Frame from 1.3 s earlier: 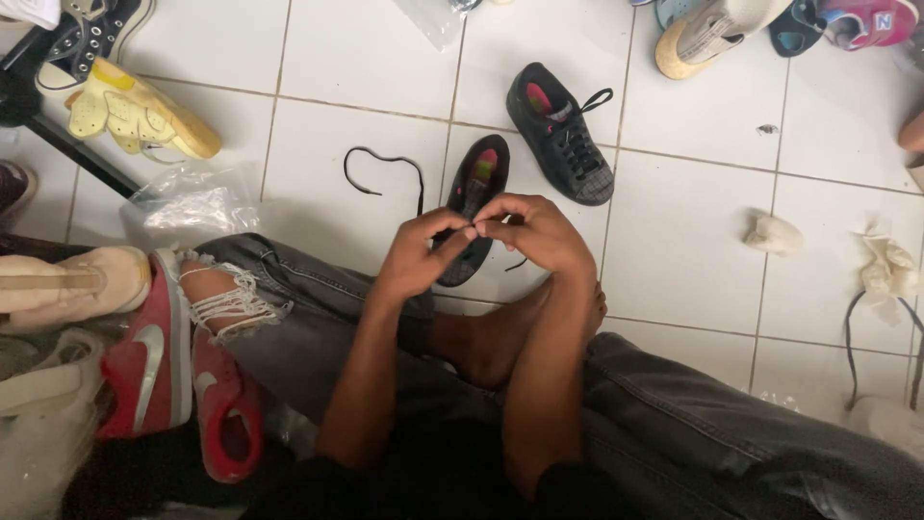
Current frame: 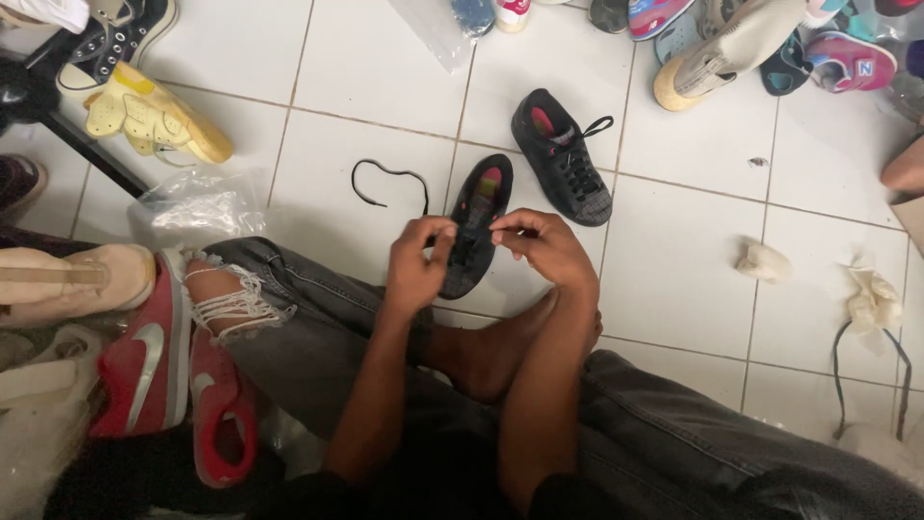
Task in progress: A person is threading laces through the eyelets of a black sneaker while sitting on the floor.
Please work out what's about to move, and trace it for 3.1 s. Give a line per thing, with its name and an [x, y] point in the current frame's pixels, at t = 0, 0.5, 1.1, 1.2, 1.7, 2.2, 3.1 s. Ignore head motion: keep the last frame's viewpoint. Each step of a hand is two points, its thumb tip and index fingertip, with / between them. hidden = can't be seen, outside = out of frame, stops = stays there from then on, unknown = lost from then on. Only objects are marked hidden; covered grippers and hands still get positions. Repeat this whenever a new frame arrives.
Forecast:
black shoelace: [465, 234] [480, 232] [474, 239] [472, 240] [479, 245] stops
left hand: [449, 231]/[452, 226] [475, 235]/[477, 228] [471, 235]/[474, 231] [464, 234]/[471, 237] [469, 234]/[480, 238] [472, 235]/[483, 233] [470, 236]/[484, 229]

